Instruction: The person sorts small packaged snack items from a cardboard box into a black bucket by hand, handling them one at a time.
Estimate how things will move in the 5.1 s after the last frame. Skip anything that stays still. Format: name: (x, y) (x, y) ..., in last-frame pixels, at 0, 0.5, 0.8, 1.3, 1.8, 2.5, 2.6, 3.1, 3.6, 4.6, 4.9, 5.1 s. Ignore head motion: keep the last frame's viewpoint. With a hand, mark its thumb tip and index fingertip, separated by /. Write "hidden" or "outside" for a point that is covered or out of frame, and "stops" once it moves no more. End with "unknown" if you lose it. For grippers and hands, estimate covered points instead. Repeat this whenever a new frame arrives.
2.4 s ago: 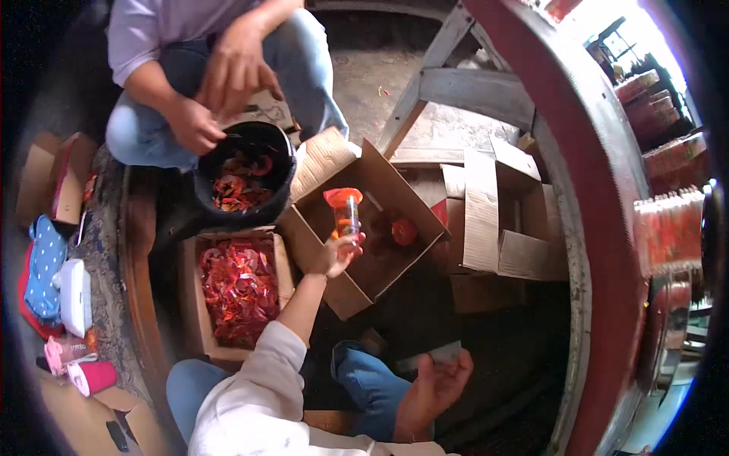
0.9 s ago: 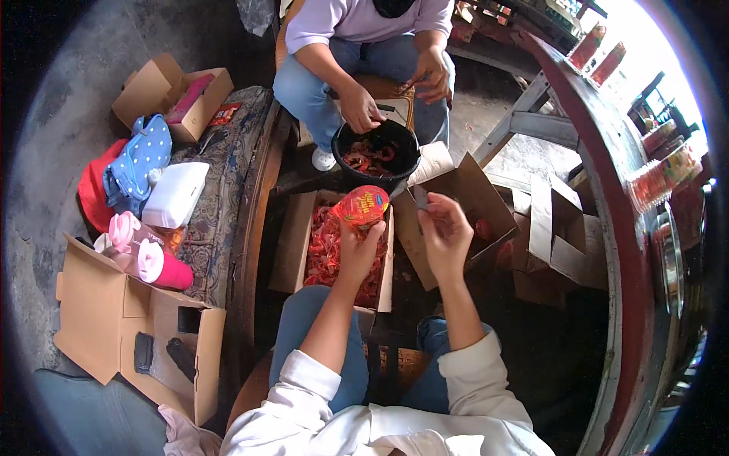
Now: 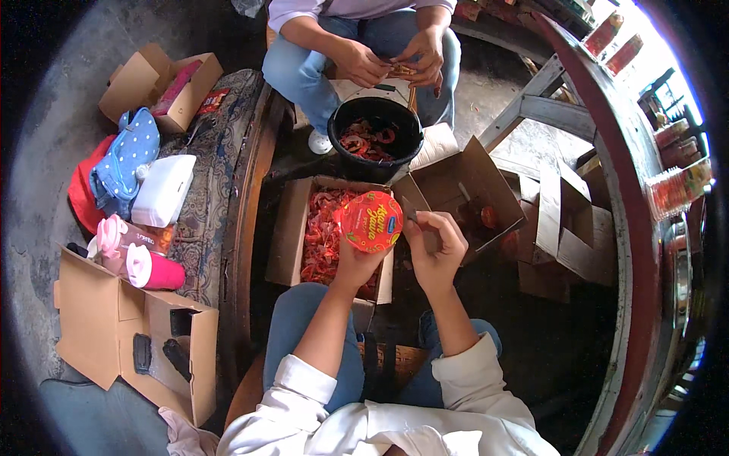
plastic drink cup with red lid: (371, 222) (377, 227) (377, 228) (385, 235) (386, 238) (395, 241) (393, 241) (387, 220) (372, 217) (371, 219) (373, 220) (379, 224)
left hand: (393, 242)/(372, 207) (397, 250)/(373, 202) (399, 249)/(378, 206) (405, 259)/(389, 212) (405, 260)/(386, 212) (408, 265)/(384, 211) (411, 262)/(384, 211) (404, 243)/(386, 204) (397, 234)/(380, 204) (398, 238)/(377, 205) (398, 243)/(376, 206) (400, 248)/(381, 208)

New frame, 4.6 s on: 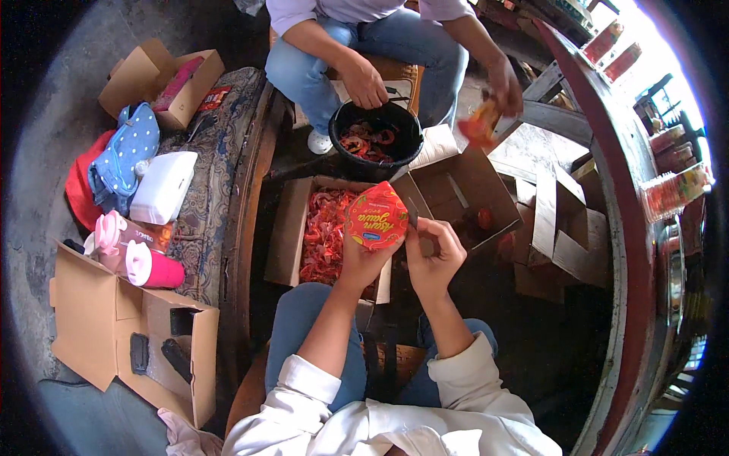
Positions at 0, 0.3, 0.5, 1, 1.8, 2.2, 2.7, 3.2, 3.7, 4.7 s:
plastic drink cup with red lid: (377, 219) (379, 220) (385, 224) (384, 227) (376, 221) (381, 225) (385, 230) (386, 234) (374, 222) (378, 223)
left hand: (403, 238)/(383, 206) (403, 243)/(382, 206) (405, 247)/(386, 208) (403, 252)/(386, 209) (396, 246)/(385, 213) (399, 250)/(384, 209) (409, 253)/(390, 206) (407, 258)/(391, 211) (399, 243)/(371, 198) (399, 248)/(373, 198)

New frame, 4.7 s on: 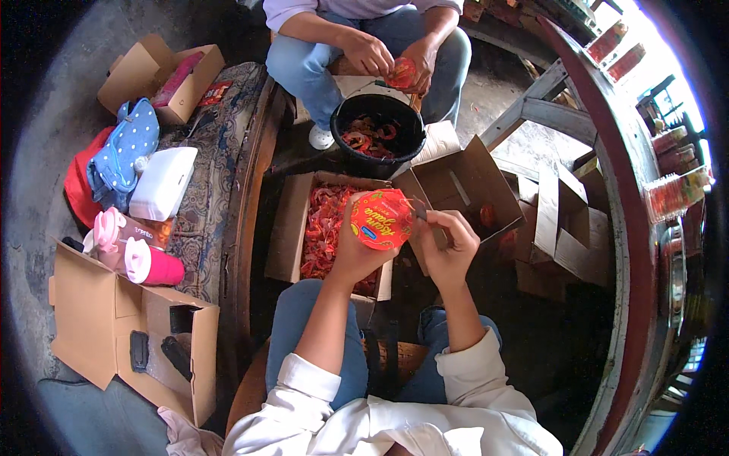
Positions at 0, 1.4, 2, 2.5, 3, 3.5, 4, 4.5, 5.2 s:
plastic drink cup with red lid: (382, 220) (392, 225) (394, 228) (389, 230) (381, 225) (371, 204) (384, 213) (395, 220) hidden
left hand: (403, 245)/(377, 195) (412, 249)/(394, 202) (407, 250)/(390, 203) (408, 254)/(394, 209) (399, 245)/(383, 210) (382, 221)/(365, 191) (395, 222)/(376, 193) (418, 225)/(402, 194) unknown
right hand: (422, 222)/(426, 215) (427, 224)/(431, 216) (425, 228)/(429, 218) (426, 232)/(428, 219) (416, 230)/(421, 219) (411, 218)/(417, 209) (420, 226)/(424, 219) (433, 236)/(439, 230) (506, 182)/(514, 175)

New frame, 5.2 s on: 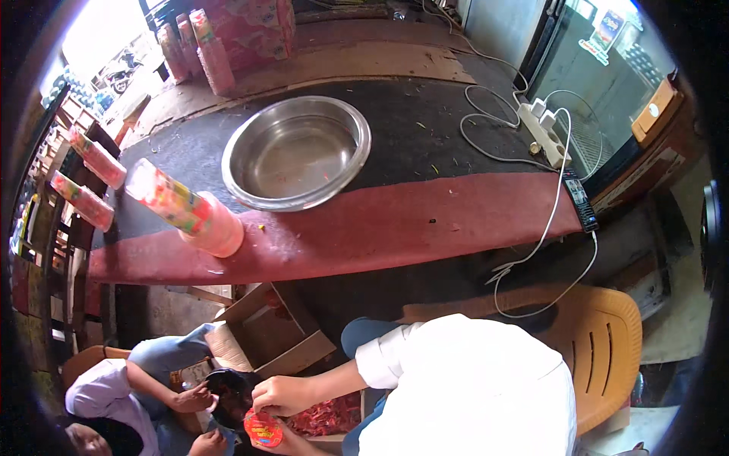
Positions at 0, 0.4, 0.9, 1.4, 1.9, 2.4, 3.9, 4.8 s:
plastic drink cup with red lid: hidden hidden (291, 432) (300, 426) (300, 425) (299, 425) (302, 425) (303, 419)
right hand: (268, 413)/(263, 413) (256, 416)/(249, 413) (291, 420)/(284, 423) (295, 415)/(290, 414) stops

